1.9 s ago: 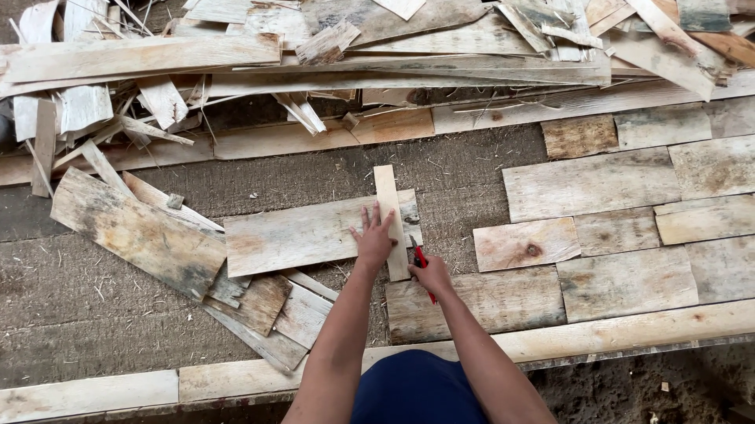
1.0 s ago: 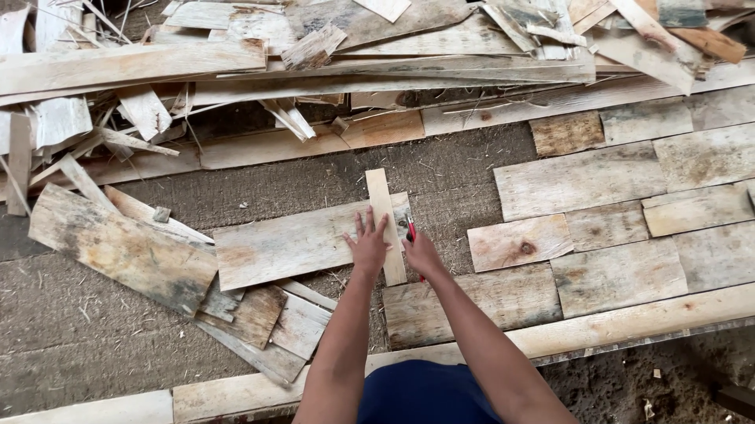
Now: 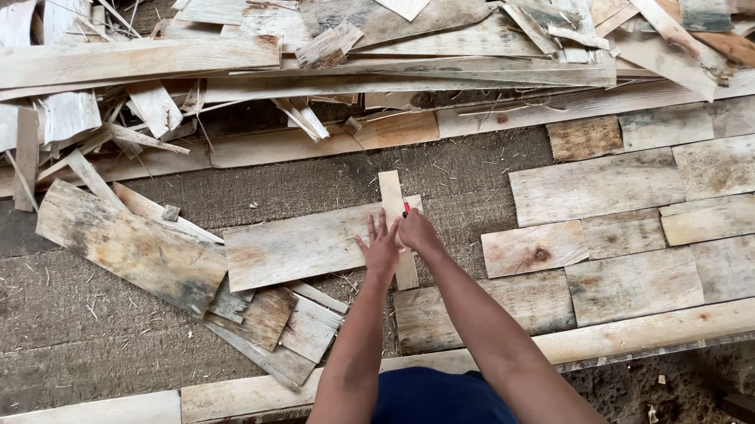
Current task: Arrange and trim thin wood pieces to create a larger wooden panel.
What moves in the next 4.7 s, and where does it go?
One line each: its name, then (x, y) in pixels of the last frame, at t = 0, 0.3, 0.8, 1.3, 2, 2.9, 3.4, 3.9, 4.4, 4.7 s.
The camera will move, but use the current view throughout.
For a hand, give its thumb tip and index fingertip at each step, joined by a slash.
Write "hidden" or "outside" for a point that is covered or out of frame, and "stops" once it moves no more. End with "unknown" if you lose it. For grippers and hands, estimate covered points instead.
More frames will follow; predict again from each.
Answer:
red utility knife: (407, 211) (407, 211) (417, 258) (424, 251) (409, 209) (421, 272) (420, 232) (409, 210) (410, 219) (416, 246)
right hand: (394, 220)/(408, 222) (395, 224)/(408, 226) (407, 269)/(418, 268) (413, 259)/(423, 266) (401, 217)/(413, 223) (413, 280)/(425, 282) (414, 238)/(425, 243) (400, 219)/(412, 224) (400, 234)/(412, 235) (410, 254)/(422, 256)

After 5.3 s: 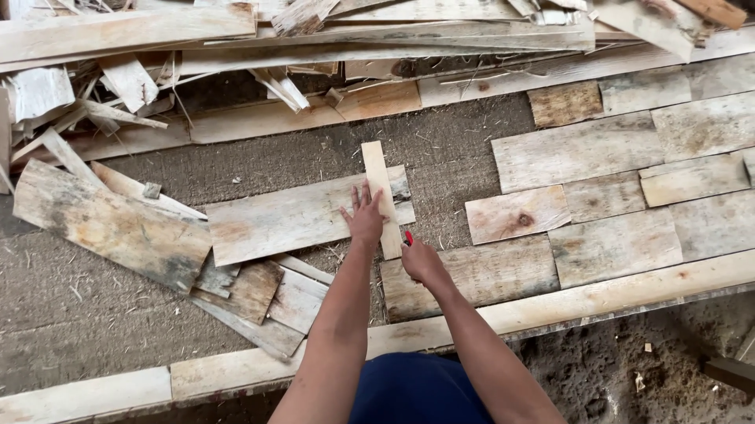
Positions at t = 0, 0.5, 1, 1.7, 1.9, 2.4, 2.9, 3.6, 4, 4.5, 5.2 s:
narrow wooden guide strip: (382, 200) (377, 191) (370, 186) (377, 196) (380, 199) (381, 201) (384, 201) (263, 211) (251, 241) stops
red utility knife: (409, 239) (398, 188) (390, 180) (400, 224) (402, 232) (404, 238) (426, 254) (420, 276) (419, 288) (433, 284) (433, 284)
wide stained veneer plank: (307, 217) (307, 217) (307, 217) (307, 217) (307, 217) (307, 217) (307, 217) (307, 217) (313, 213) (317, 207) (339, 178)
left hand: (388, 219)/(381, 190) (389, 220)/(383, 192) (389, 219)/(382, 191) (387, 218)/(382, 189) (387, 217)/(382, 189) (388, 219)/(381, 190) (395, 214)/(375, 194) (290, 222)/(265, 195) (333, 205)/(323, 178) (332, 179)/(327, 182) (326, 155)/(333, 170)
right hand: (402, 244)/(409, 254) (388, 196)/(398, 205) (378, 193)/(389, 202) (391, 231)/(401, 239) (393, 238)/(402, 245) (394, 246)/(406, 253) (414, 256)/(420, 262) (429, 290)/(429, 276) (425, 291)/(427, 275) (430, 248)/(432, 244) (476, 190)/(440, 203)

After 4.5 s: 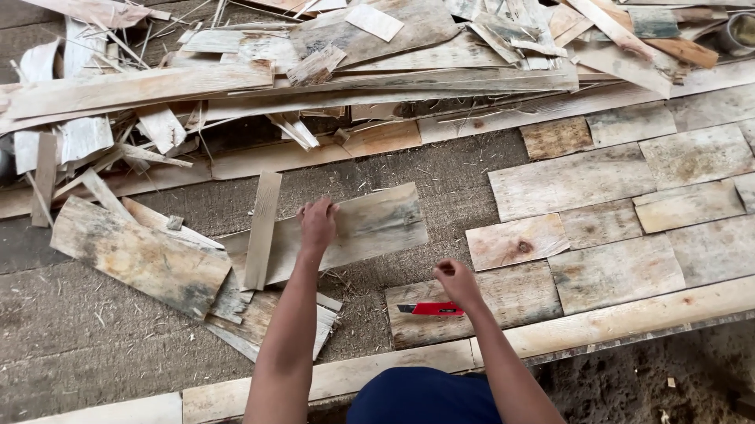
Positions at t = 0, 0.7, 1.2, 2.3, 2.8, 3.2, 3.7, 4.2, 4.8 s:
wide stained veneer plank: (324, 234) (345, 207) (344, 252) (372, 293) (355, 298) (346, 302) (333, 298) (333, 304) (326, 314)
small veneer offcut: hidden hidden hidden (469, 249) (467, 263) (463, 267) (459, 252) (450, 248) (435, 240)
left hand: (339, 208)/(334, 211) (332, 186)/(339, 200) (355, 200)/(353, 214) (381, 240)/(379, 255) (380, 243)/(375, 254) (382, 246)/(377, 256) (350, 242)/(349, 254) (356, 242)/(355, 253) (343, 260)/(343, 271)
right hand: (431, 272)/(434, 269) (469, 216)/(437, 228) (463, 224)/(449, 237) (465, 218)/(460, 242) (452, 241)/(467, 255) (448, 242)/(467, 249) (461, 244)/(460, 244) (431, 259)/(447, 263) (432, 242)/(434, 231)

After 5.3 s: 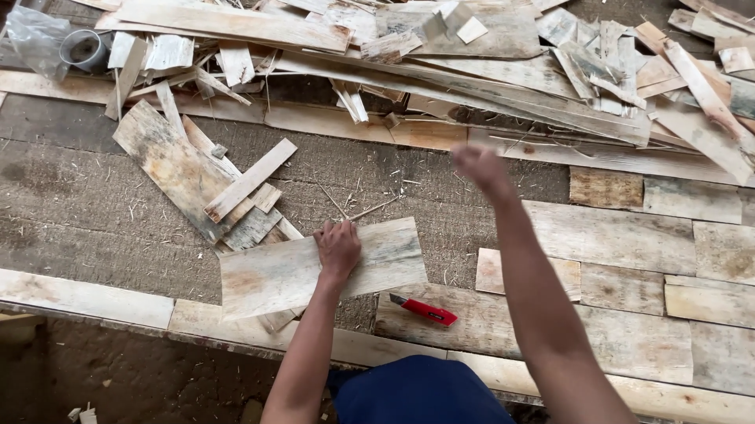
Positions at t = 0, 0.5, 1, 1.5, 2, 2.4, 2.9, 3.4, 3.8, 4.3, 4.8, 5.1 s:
red utility knife: (426, 311) (426, 311) (426, 311) (415, 305) (425, 296) (436, 302) (460, 289) (465, 306) (465, 313) (441, 286) (441, 275) (452, 264)
wide stained veneer plank: (323, 267) (359, 262) (364, 243) (367, 173) (324, 198) (353, 223) (423, 192) (442, 217) (442, 227) (408, 196) (372, 222) (376, 220)
long pale wood splinter: (375, 208) (375, 208) (375, 208) (375, 208) (375, 208) (375, 208) (375, 208) (375, 208) (361, 207) (266, 203) (164, 197) (164, 197)
thin wood splinter: (334, 201) (334, 201) (334, 201) (334, 201) (334, 201) (334, 201) (334, 201) (318, 190) (306, 182) (234, 182) hidden hidden
left hand: (354, 224)/(351, 235) (385, 240)/(369, 218) (358, 258)/(367, 256) (336, 213)/(337, 200) (307, 233)/(302, 229) (334, 234)/(328, 230) (333, 221)/(325, 217) (340, 214)/(345, 212) (332, 215)/(332, 211) (219, 199)/(203, 183) (238, 200)/(231, 183) (249, 200)/(239, 181)
right hand: (442, 155)/(451, 150) (434, 245)/(436, 243) (476, 229)/(455, 238) (418, 321)/(422, 302) (419, 291)/(424, 283) (439, 277)/(432, 284) (463, 267)/(465, 266) (467, 283)/(474, 278) (471, 288)/(474, 287) (450, 262)/(447, 258) (429, 257)/(437, 269) (434, 254)/(445, 260)

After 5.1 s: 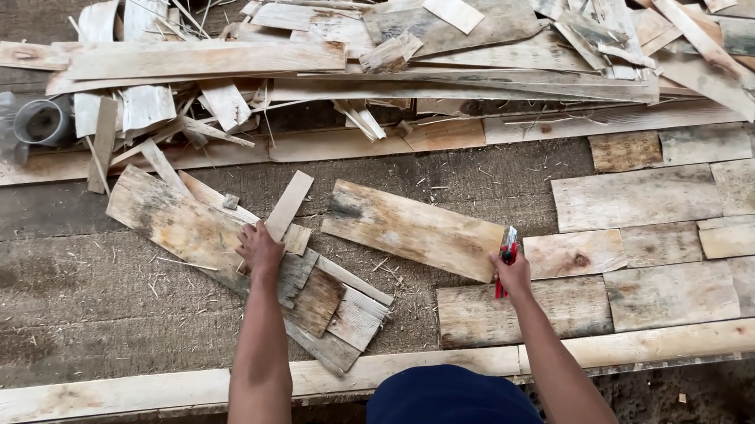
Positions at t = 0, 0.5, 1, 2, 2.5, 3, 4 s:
narrow wooden guide strip: (281, 217) (228, 185) (182, 215) (421, 218) (419, 224) stops
red utility knife: (506, 259) (519, 224) (517, 217) (446, 255) (453, 257) (442, 257) (444, 254)
left hand: (279, 243)/(263, 225) (262, 228)/(232, 221) (232, 224)/(195, 230) (434, 232)/(416, 235) (413, 237)/(412, 235) (414, 233)/(406, 214) (419, 235)/(416, 207)
right hand: (487, 254)/(498, 257) (504, 215)/(509, 211) (502, 210)/(505, 205) (426, 261)/(434, 259) (433, 257)/(438, 255) (427, 257)/(428, 254) (429, 258)/(432, 260)

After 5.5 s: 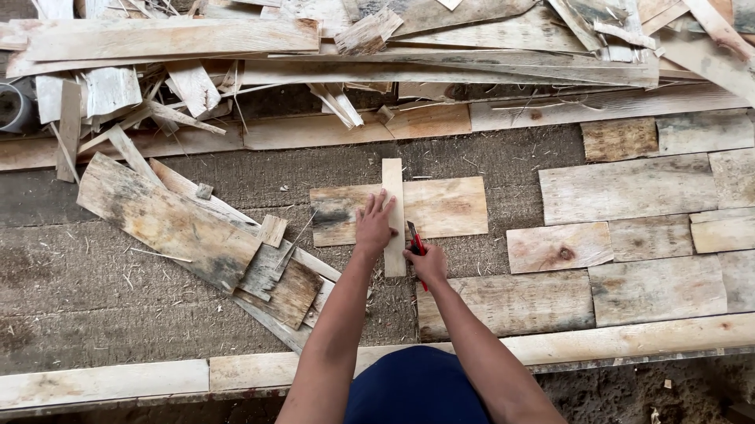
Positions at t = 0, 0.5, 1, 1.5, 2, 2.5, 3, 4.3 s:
red utility knife: (418, 250) (418, 249) (421, 250) (420, 249) (424, 222) (408, 198) (419, 231) (420, 231)
right hand: (403, 254)/(405, 249) (404, 253)/(407, 248) (405, 253)/(409, 256) (403, 253)/(408, 256) (413, 226)/(413, 231) (400, 201)/(407, 210) (399, 248)/(411, 245) (401, 248)/(412, 244)

